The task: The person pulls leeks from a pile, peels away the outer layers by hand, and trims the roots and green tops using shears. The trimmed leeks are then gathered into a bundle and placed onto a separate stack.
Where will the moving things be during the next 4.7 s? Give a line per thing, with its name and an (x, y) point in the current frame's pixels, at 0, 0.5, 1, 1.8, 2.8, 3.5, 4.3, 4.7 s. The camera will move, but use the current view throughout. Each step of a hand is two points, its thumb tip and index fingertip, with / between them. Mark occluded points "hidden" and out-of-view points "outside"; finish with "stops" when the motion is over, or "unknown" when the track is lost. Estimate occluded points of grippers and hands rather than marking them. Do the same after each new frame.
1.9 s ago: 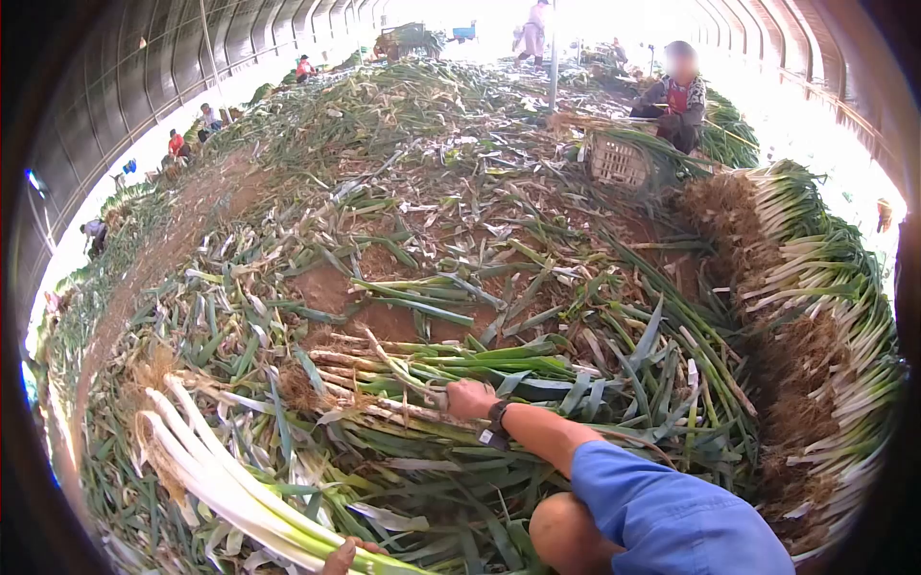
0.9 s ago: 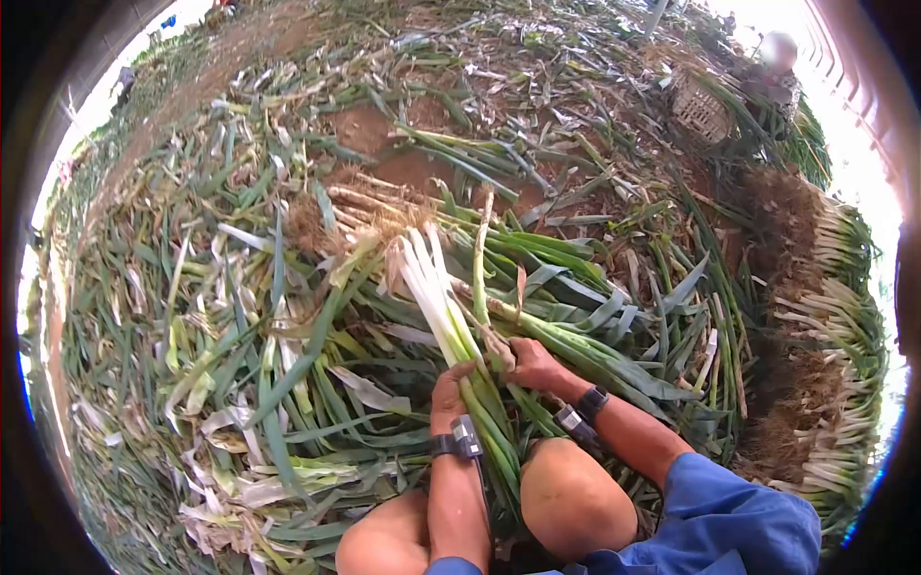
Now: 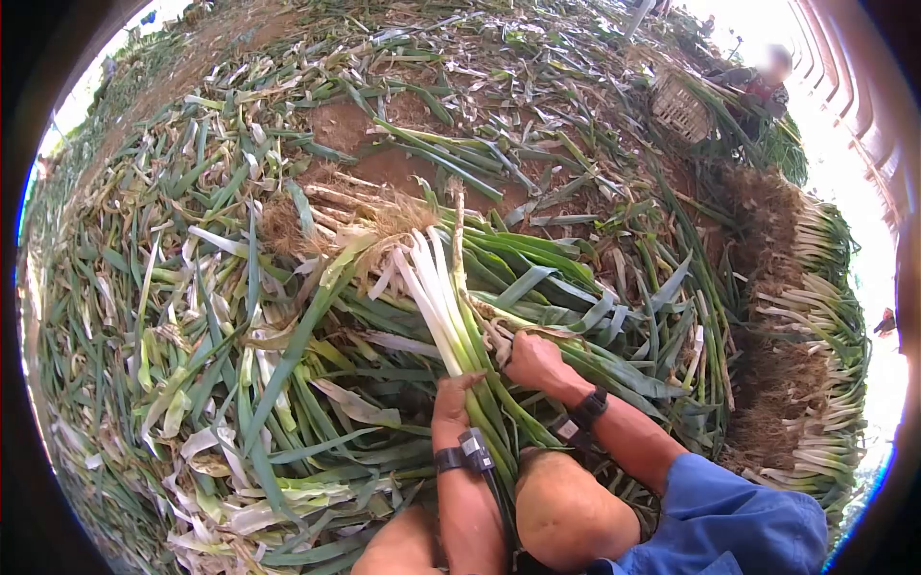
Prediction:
bundle of peeled leeks: (460, 359) (461, 361) (458, 359) (458, 360) (409, 364) (431, 370) (442, 371) (454, 371)
shears: (498, 342) (494, 316) (482, 279) (473, 298) (482, 318) (489, 354) (580, 335) (596, 345)
left hand: (479, 371)/(484, 367) (480, 379)/(484, 375) (480, 381)/(482, 377) (482, 396)/(483, 385) (438, 385)/(435, 374) (443, 391)/(466, 376) (458, 394)/(468, 371) (471, 393)/(479, 370)
right hand: (505, 358)/(522, 356) (498, 328)/(514, 332) (490, 298)/(502, 297) (472, 327)/(474, 323) (481, 342)/(487, 326) (504, 371)/(516, 360) (585, 337)/(595, 329) (609, 349)/(614, 343)

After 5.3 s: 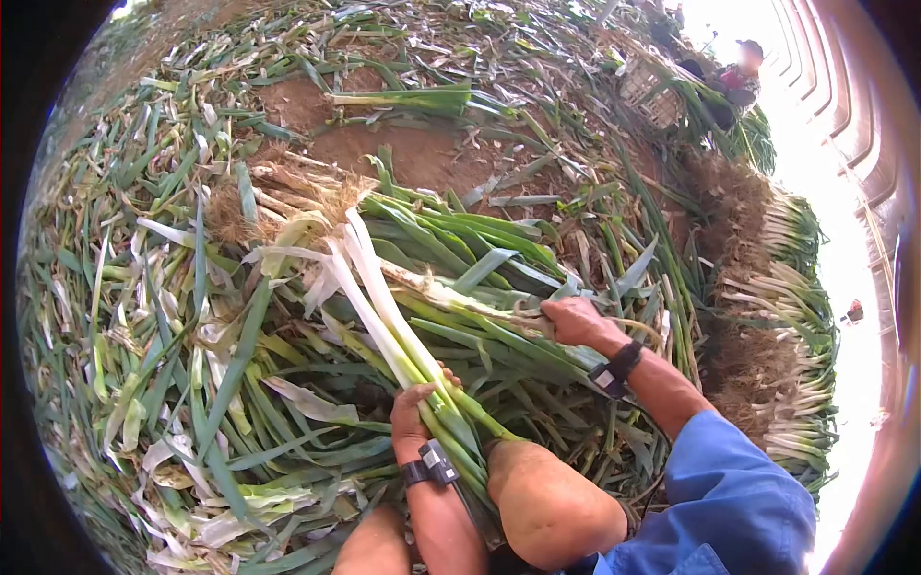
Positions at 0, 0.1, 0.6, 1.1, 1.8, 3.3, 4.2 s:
bundle of peeled leeks: (412, 362) (411, 363) (397, 357) (377, 339) (404, 365) (408, 358) (409, 354)
shears: (535, 319) (510, 318) (486, 303) (411, 311) (476, 336) (433, 331) (436, 303)
left hand: (430, 388)/(438, 367) (430, 388)/(438, 366) (422, 393)/(431, 367) (393, 371)/(398, 344) (419, 384)/(424, 363) (413, 390)/(425, 377) (427, 394)/(445, 366)
right hand: (544, 328)/(552, 317) (522, 322)/(529, 313) (502, 316)/(513, 303) (427, 328)/(444, 307) (487, 353)/(502, 346) (453, 356)/(459, 339) (457, 334)/(457, 309)

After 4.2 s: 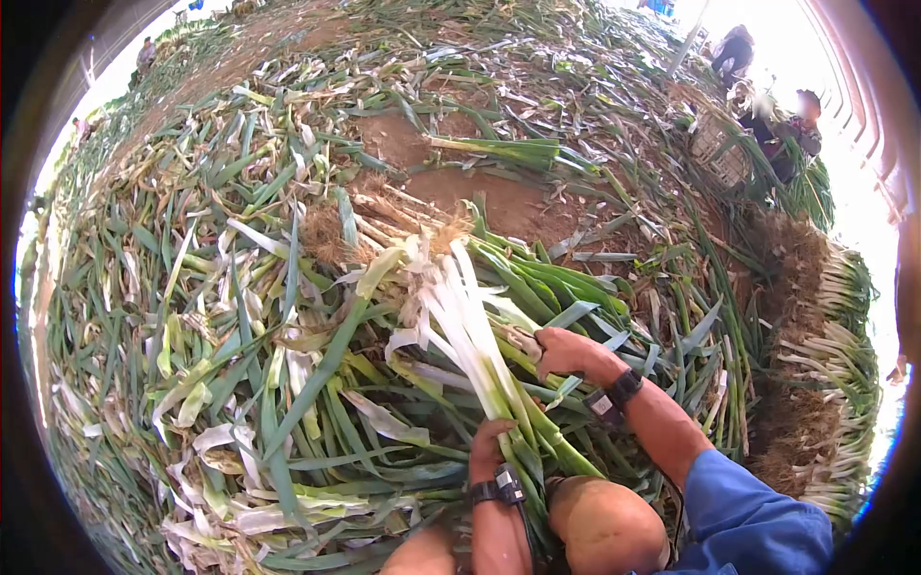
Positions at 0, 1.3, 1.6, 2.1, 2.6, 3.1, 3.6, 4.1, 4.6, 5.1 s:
bundle of peeled leeks: (497, 388) (507, 395) (505, 398) outside hidden outside outside outside outside (665, 573)
shears: (527, 345) (532, 333) (550, 375) hidden hidden hidden hidden hidden hidden hidden
left hand: (509, 425)/(526, 402) (520, 427)/(538, 407) (529, 433)/(539, 410) outside unknown
right hand: (542, 375)/(543, 353) (546, 353)/(550, 335) (582, 386)/(588, 355) (712, 413)/(715, 393) unknown

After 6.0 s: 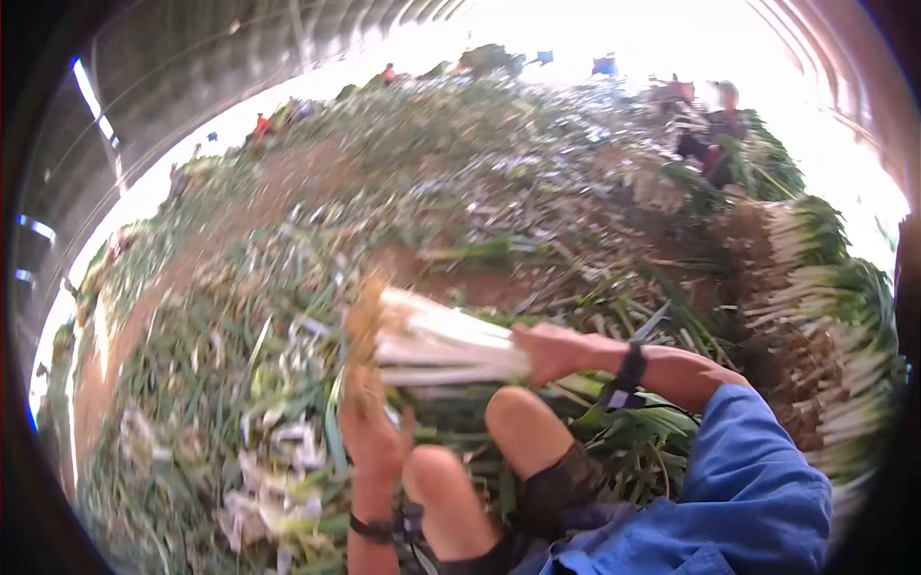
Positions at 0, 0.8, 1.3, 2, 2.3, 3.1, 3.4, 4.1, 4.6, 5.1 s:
bundle of peeled leeks: (504, 352) (492, 357) (499, 399) (483, 397) (492, 392) (519, 354) (512, 408) (526, 430) (561, 420) (828, 179)
left hand: (402, 409)/(367, 377) (505, 441)/(512, 437) (512, 449)/(516, 445) (499, 454)/(505, 456) (509, 446)/(513, 445) (536, 432)/(501, 388) (539, 465)/(505, 439) (494, 402)/(504, 395) (529, 361)/(527, 355) (830, 173)/(810, 153)
right hand: (533, 380)/(520, 345) (491, 399)/(482, 391) (526, 421)/(527, 417) (517, 431)/(523, 431) (503, 416)/(500, 424) (518, 385)/(507, 383) (508, 423)/(498, 431) (563, 471)/(554, 428) (605, 457)/(602, 426) (802, 235)/(810, 226)

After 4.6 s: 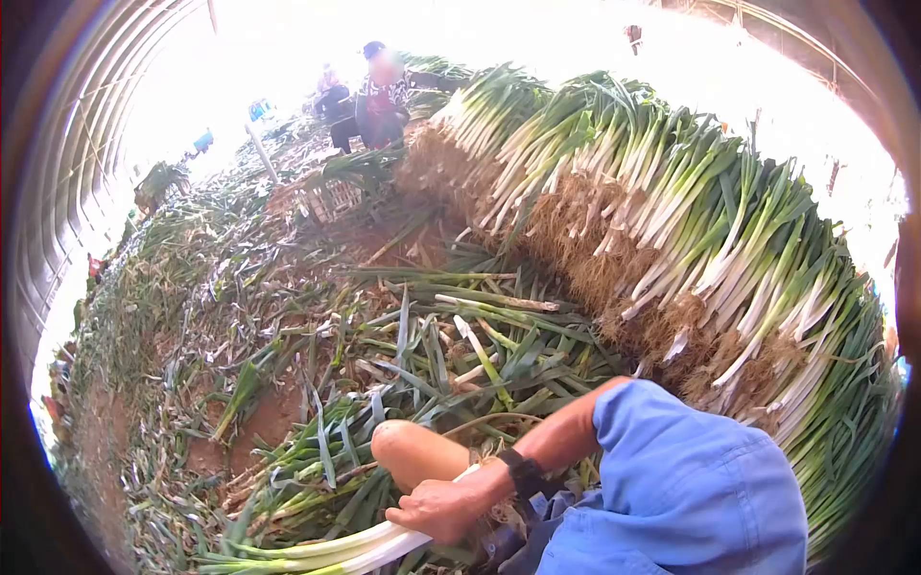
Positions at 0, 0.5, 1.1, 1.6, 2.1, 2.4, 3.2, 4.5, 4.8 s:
bundle of peeled leeks: (367, 546) (438, 55) hidden hidden hidden hidden hidden hidden hidden
shears: hidden hidden hidden hidden (350, 474) (350, 474) (354, 480) (346, 492) (327, 507)
slender leek with roots: hidden hidden hidden hidden (328, 500) (328, 500) (349, 483) (370, 492) (375, 494)
left hand: (301, 522)/(302, 509) (403, 53)/(372, 56) (328, 479)/(332, 480) (348, 528)/(350, 529) (366, 538)/(369, 538) (317, 511)/(320, 512) (336, 492)/(335, 489) (361, 506)/(362, 502) (378, 503)/(380, 501)
right hand: (437, 530)/(405, 514) (437, 146)/(446, 124) (403, 398)/(401, 397) (429, 455)/(431, 451) (363, 461)/(352, 456) (345, 476)/(329, 467) (354, 488)/(343, 476) (344, 507)/(336, 494) (328, 517)/(319, 507)

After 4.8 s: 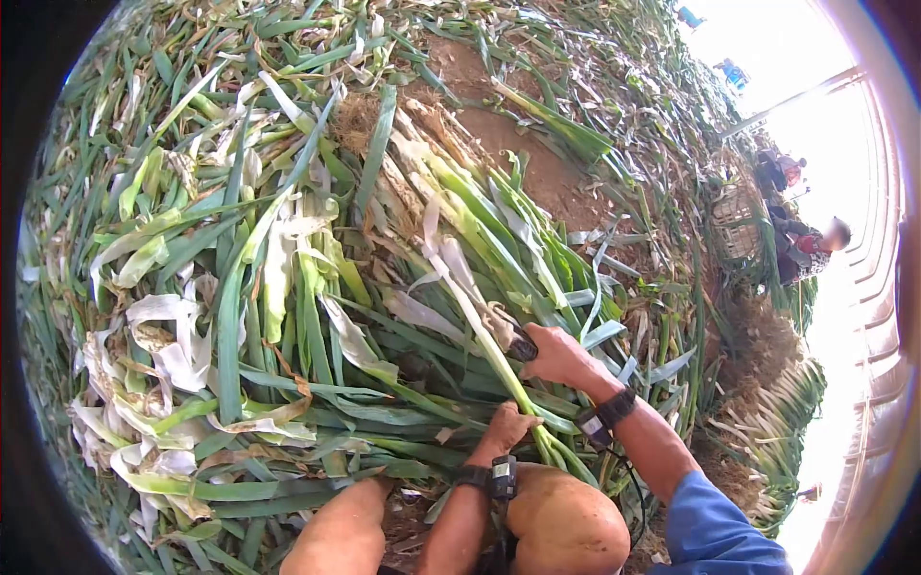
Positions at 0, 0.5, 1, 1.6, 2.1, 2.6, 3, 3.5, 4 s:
shears: (509, 333) (475, 328) (574, 347) (499, 255) (462, 301) (607, 223) (612, 331) (546, 289) (739, 397)
slender leek with roots: (497, 359) (482, 359) (315, 398) (362, 368) (362, 372) (371, 377) (394, 381) (351, 383) (336, 357)
broken rootless leek: hidden hidden hidden hidden (476, 321) (614, 248) (576, 294) (576, 303) (717, 414)
left hand: (539, 419)/(534, 415) (513, 385)/(514, 377) (254, 357)/(287, 360) (381, 320)/(386, 337) (386, 329)/(397, 349) (385, 331)/(390, 348) (409, 336)/(410, 347) (377, 329)/(378, 345) (358, 326)/(361, 315)
right hand: (526, 371)/(532, 344) (496, 368)/(487, 324) (604, 363)/(597, 342) (523, 289)/(525, 276) (509, 332)/(516, 309) (619, 266)/(630, 254) (621, 360)/(630, 342) (578, 320)/(585, 304) (733, 413)/(744, 402)

